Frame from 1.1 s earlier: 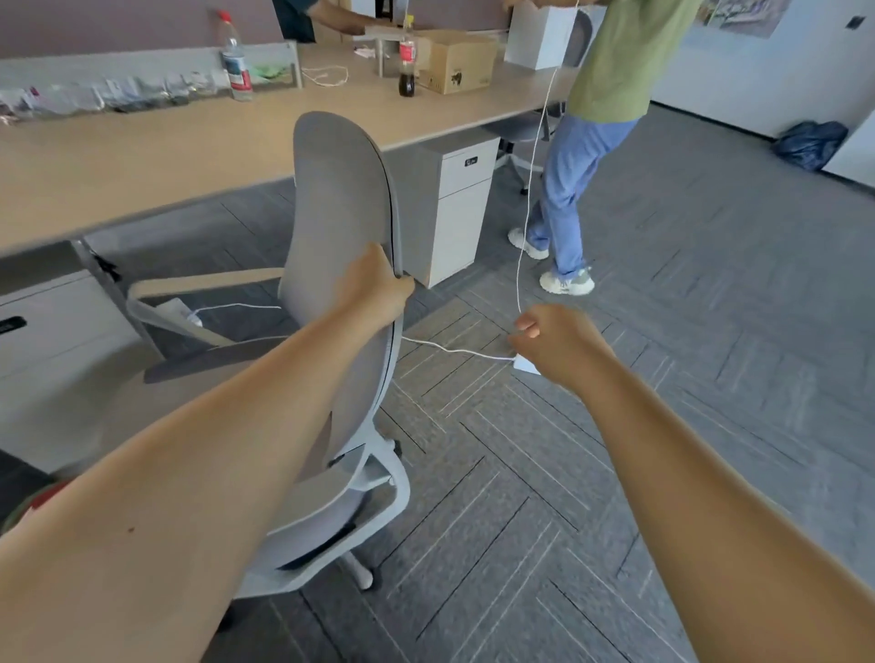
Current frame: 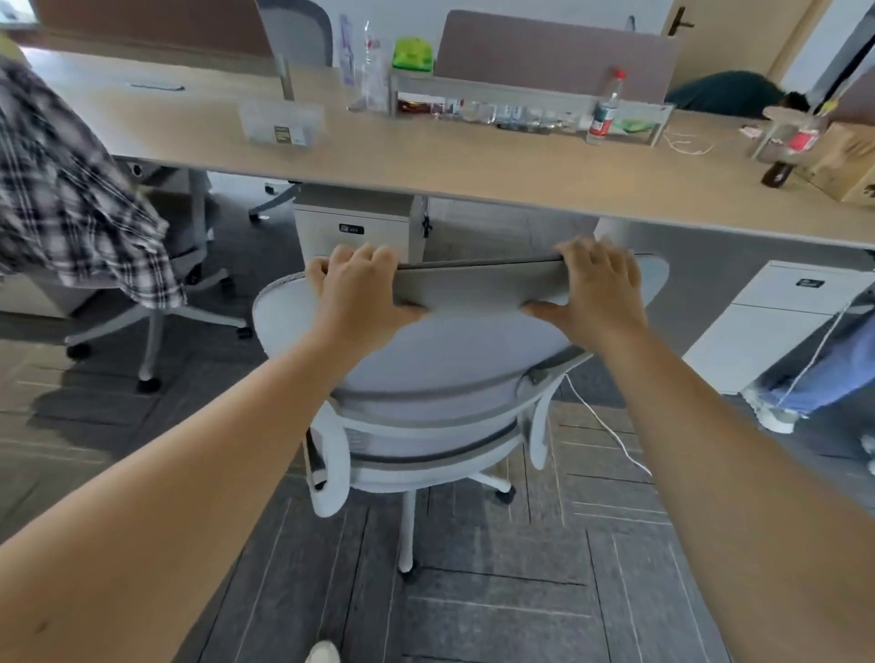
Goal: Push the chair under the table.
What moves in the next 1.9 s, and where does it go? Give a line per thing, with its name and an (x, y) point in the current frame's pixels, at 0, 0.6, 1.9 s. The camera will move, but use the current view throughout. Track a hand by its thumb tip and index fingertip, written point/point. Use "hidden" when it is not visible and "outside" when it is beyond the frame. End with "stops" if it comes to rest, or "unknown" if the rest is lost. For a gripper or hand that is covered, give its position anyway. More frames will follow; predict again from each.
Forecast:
grey office chair: (444, 366) (474, 381) (538, 232)
left hand: (428, 299)/(386, 272) (453, 311)/(415, 274) (526, 184)/(506, 162)
right hand: (522, 299)/(557, 243) (548, 322)/(598, 294) (590, 195)/(625, 177)

